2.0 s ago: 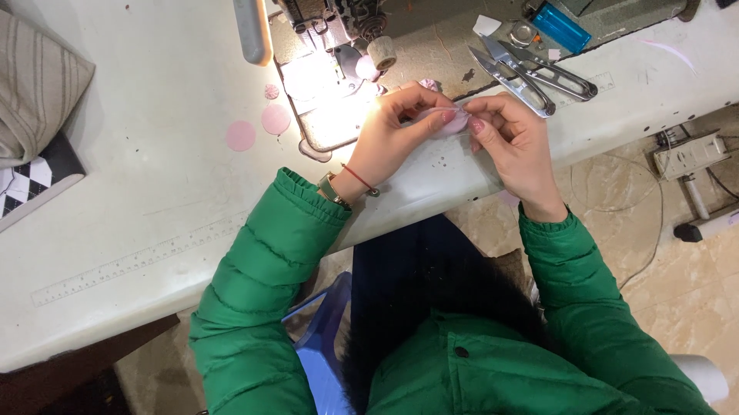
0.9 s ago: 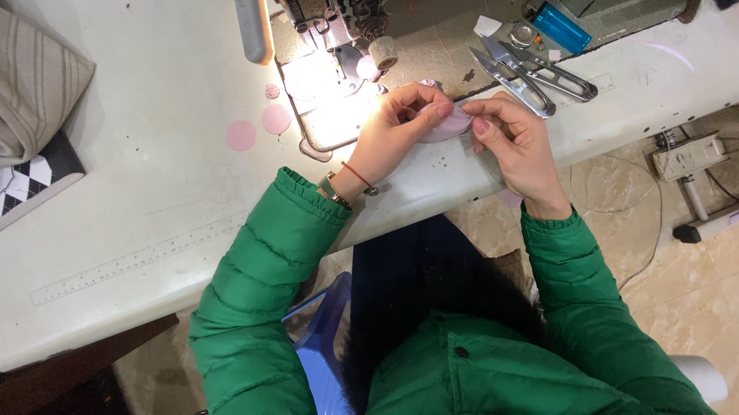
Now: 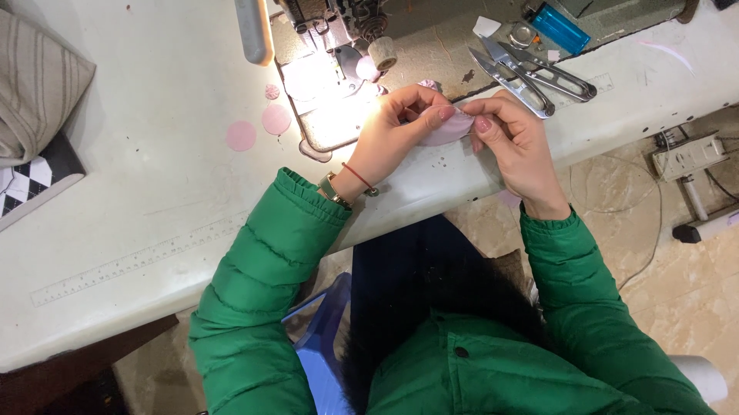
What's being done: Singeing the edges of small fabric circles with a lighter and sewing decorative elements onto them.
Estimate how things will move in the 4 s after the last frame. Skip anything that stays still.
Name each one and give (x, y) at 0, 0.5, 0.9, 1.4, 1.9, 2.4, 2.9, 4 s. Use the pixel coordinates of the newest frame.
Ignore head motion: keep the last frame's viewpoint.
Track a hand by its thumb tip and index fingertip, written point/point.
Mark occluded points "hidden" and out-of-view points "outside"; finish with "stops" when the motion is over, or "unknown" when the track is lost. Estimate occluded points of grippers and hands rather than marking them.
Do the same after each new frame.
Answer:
left hand: (454, 115)/(453, 110) (456, 116)/(453, 114) (456, 114)/(456, 111) (455, 114)/(455, 109) (456, 113)/(456, 109) (464, 127)/(463, 125) (456, 121)/(458, 121) (446, 106)/(450, 105)
right hand: (478, 116)/(465, 108) (477, 119)/(465, 114) (480, 115)/(470, 111) (478, 114)/(467, 107) (477, 115)/(463, 109) (468, 118)/(472, 102) (493, 112)/(493, 114) (465, 130)/(462, 99)

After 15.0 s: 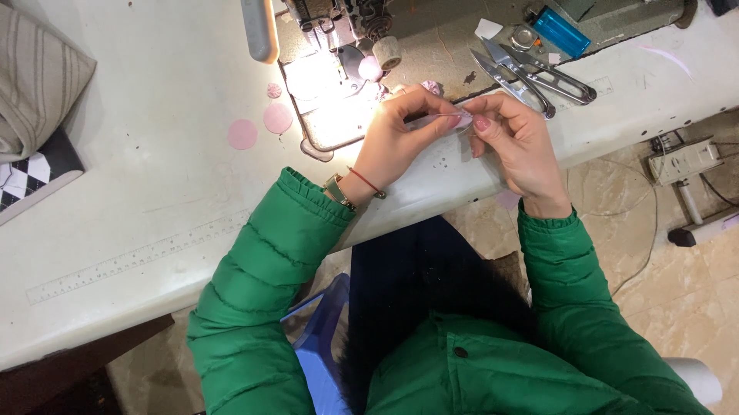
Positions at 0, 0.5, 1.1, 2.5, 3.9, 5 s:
pale pink fabric circle: (456, 119) (456, 120) (456, 123) (442, 126) (447, 114) (445, 117)
sewing needle with thread: (471, 115) (470, 117) (470, 119) (458, 117) (530, 104) (461, 119)
left hand: (459, 120)/(459, 111) (454, 115)/(455, 108) (457, 116)/(457, 111) (462, 122)/(461, 117) (444, 103)/(445, 110) (457, 116)/(454, 107)
right hand: (474, 117)/(467, 107) (474, 119)/(465, 110) (474, 121)/(464, 114) (461, 114)/(461, 111) (546, 96)/(550, 89) (460, 129)/(462, 107)

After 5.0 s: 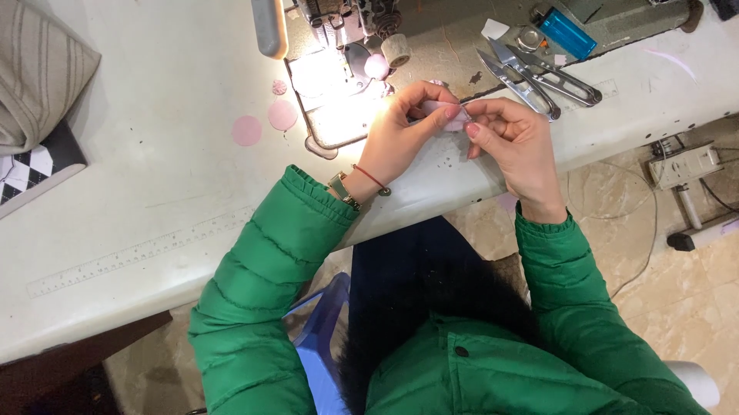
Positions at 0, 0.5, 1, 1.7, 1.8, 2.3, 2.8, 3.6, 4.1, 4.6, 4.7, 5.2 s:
right hand: (465, 128)/(467, 107) (467, 124)/(469, 106) (470, 124)/(468, 115) (474, 116)/(478, 110) stops

